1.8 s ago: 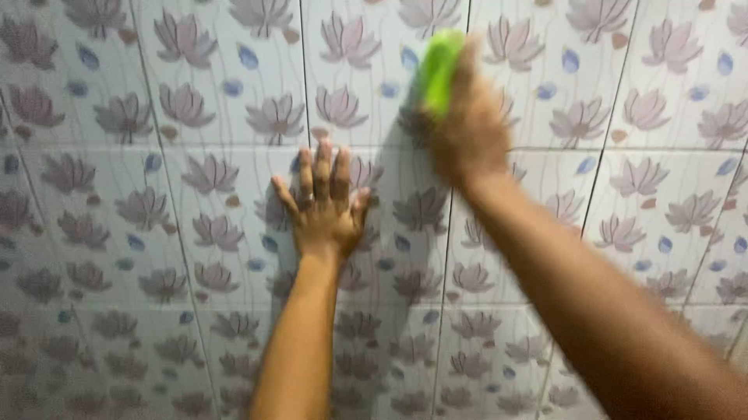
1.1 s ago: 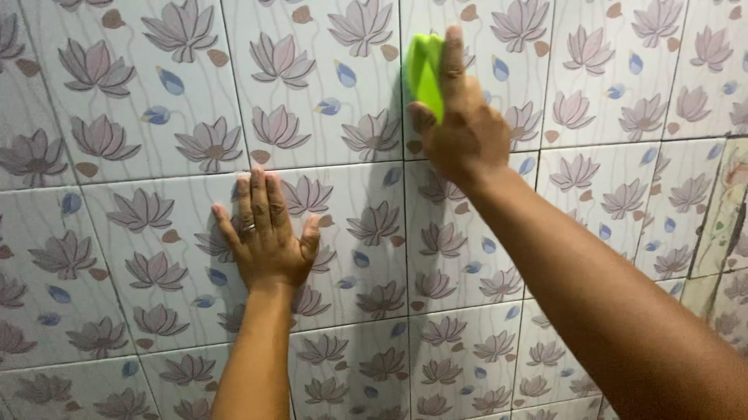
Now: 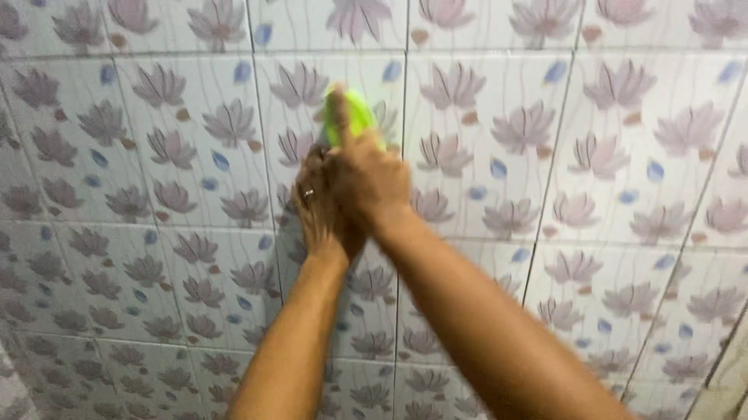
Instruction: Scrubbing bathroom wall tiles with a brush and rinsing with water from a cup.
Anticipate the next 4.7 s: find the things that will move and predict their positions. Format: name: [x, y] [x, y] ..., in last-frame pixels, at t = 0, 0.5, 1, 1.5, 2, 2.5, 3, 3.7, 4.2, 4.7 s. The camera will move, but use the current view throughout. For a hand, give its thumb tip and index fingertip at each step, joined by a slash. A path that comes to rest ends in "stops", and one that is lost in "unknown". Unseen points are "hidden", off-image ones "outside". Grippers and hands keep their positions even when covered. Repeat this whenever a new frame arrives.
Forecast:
green scrub brush: [348, 118] [448, 76] [510, 46] [371, 28] outside outside outside outside [357, 58] [340, 74]
left hand: [362, 205]/[324, 153] [375, 137]/[353, 68] [357, 99]/[339, 34] [352, 99]/[336, 58] [285, 44]/[267, 12] [274, 42]/[261, 16] [270, 38]/[260, 12] [263, 34]/[256, 11] [262, 47]/[256, 16] [260, 45]/[252, 9]
right hand: [330, 153]/[339, 93] [432, 110]/[456, 47] [494, 75]/[542, 16] [360, 65]/[379, 3] [474, 26]/outside [268, 15]/outside [282, 18]/outside outside [354, 85]/[368, 42] [339, 101]/[347, 65]

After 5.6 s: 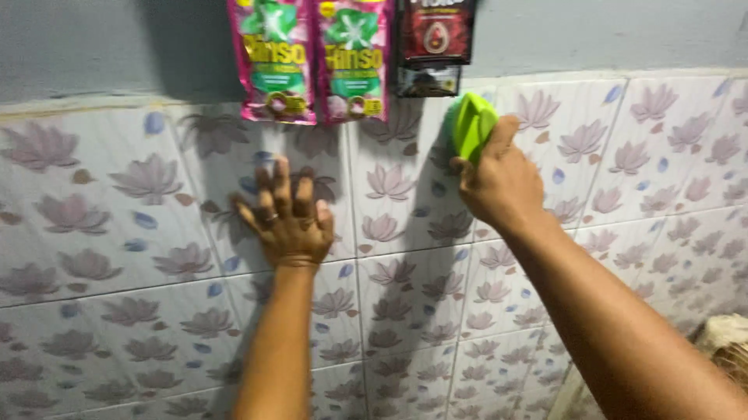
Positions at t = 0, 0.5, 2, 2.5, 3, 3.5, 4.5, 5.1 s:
green scrub brush: [473, 127] [375, 177] [408, 124] [481, 138] [482, 182] [464, 152] [442, 204] [456, 126]
left hand: [316, 194]/[305, 165] [323, 197]/[307, 167] [317, 203]/[302, 174] [318, 203]/[302, 172] [321, 204]/[304, 178] [321, 206]/[309, 178] [353, 192]/[338, 159] [354, 193]/[338, 158]
right hand: [463, 154]/[515, 116] [372, 204]/[393, 178] [404, 158]/[439, 116] [468, 163]/[506, 144] [477, 216]/[507, 191] [461, 177]/[485, 150] [454, 222]/[446, 207] [466, 147]/[477, 127]

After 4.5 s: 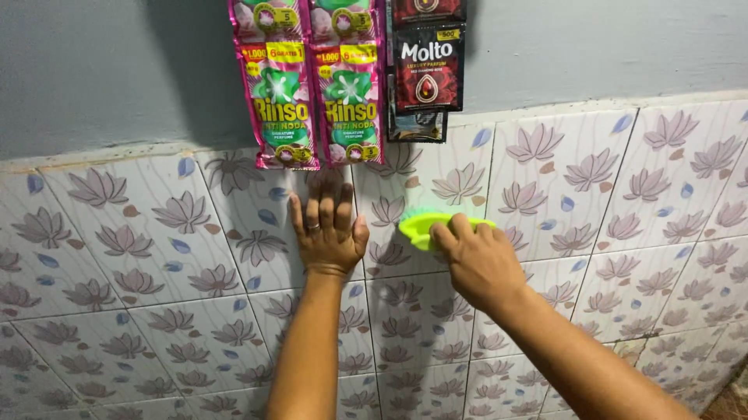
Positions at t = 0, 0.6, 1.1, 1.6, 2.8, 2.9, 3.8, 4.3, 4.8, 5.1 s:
green scrub brush: [439, 230] [450, 160] [436, 216] [426, 196] [410, 224] [442, 163] [495, 130] [447, 254] [415, 223] [419, 214]
left hand: [359, 216]/[346, 186] [359, 217]/[345, 186] [360, 224]/[345, 197] [355, 226]/[343, 198] [352, 232]/[348, 205] [351, 233]/[348, 206] [352, 238]/[345, 209] stops
right hand: [450, 247]/[443, 233] [459, 180]/[469, 161] [449, 233]/[437, 212] [431, 217]/[443, 205] [421, 244]/[426, 235] [454, 193]/[461, 175] [487, 159]/[524, 129] [454, 270]/[466, 266] [421, 243]/[430, 236] [428, 235]/[439, 224]

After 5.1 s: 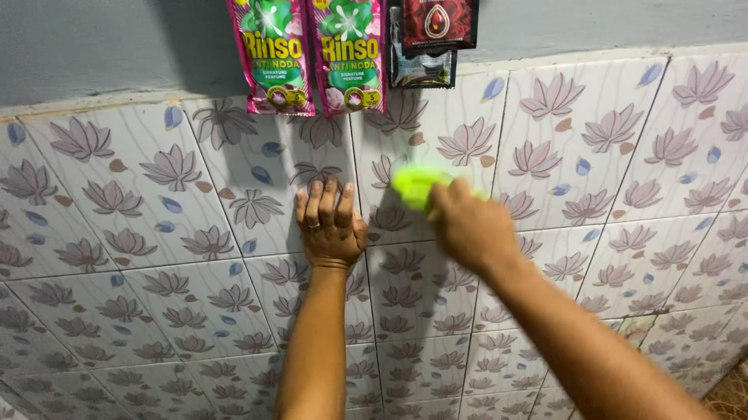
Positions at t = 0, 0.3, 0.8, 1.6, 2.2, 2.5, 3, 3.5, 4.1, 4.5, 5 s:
green scrub brush: [427, 188] [476, 107] [465, 170] [418, 120] [407, 155] [401, 168] [414, 234] [358, 146] [425, 135] [412, 142] [507, 127]
left hand: [355, 215]/[349, 186] [354, 215]/[347, 185] [354, 219]/[345, 186] [349, 221]/[340, 191] [346, 219]/[336, 191] [343, 219]/[335, 191] [303, 188]/[291, 151] [288, 192]/[277, 153] [288, 196]/[279, 159] stops
right hand: [435, 210]/[447, 200] [469, 135]/[502, 111] [457, 200]/[485, 177] [413, 141]/[413, 119] [388, 182]/[377, 147] [387, 194]/[375, 161] [402, 258]/[395, 232] [349, 158]/[367, 124] [416, 153]/[441, 131] [404, 165]/[431, 147] [490, 143]/[529, 135]

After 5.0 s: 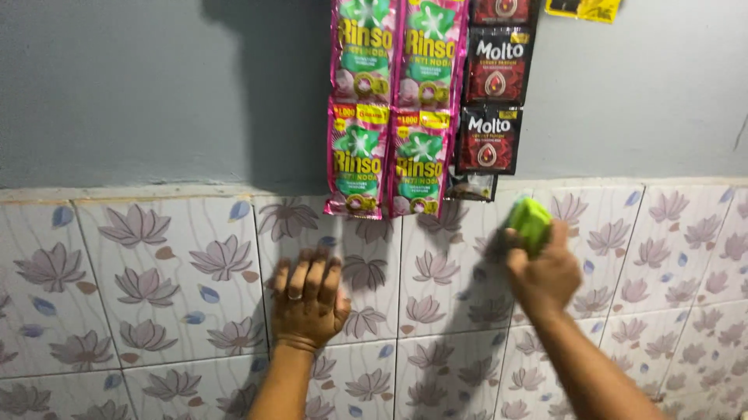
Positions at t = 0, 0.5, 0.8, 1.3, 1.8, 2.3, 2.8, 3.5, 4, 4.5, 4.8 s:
green scrub brush: [529, 226] [412, 300] [467, 223] [432, 319] [450, 222] [444, 263] [435, 320] [424, 267] [456, 248] [437, 253] [516, 218]
right hand: [517, 239]/[548, 233] [399, 318]/[419, 304] [453, 232]/[483, 214] [418, 337]/[435, 330] [437, 235]/[453, 213] [432, 273]/[452, 255] [423, 340]/[440, 328] [411, 277]/[434, 263] [449, 260]/[471, 253] [431, 267]/[449, 251] [501, 227]/[528, 218]

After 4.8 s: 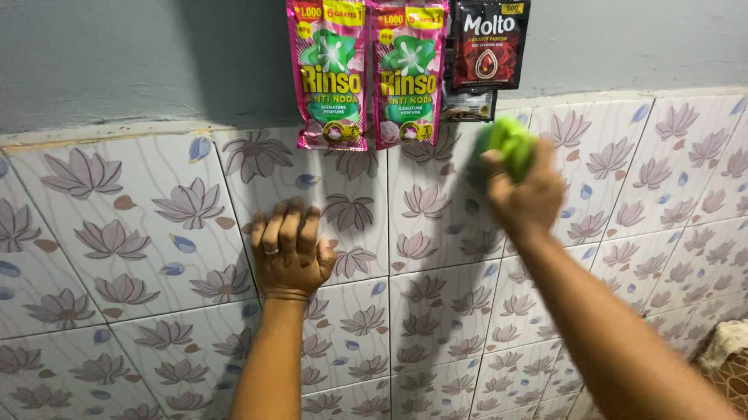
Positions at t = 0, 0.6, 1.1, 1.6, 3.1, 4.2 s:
green scrub brush: [510, 148] [475, 240] [523, 136] [491, 264] [517, 127] [496, 138]
left hand: [323, 240]/[315, 209] [323, 238]/[316, 208] [338, 237]/[324, 215] [395, 238]/[391, 209] [401, 237]/[396, 209] [397, 234]/[389, 207]
right hand: [492, 159]/[522, 148] [464, 247]/[491, 236] [504, 140]/[543, 128] [485, 276]/[501, 280] [512, 142]/[522, 133] [476, 159]/[504, 133]

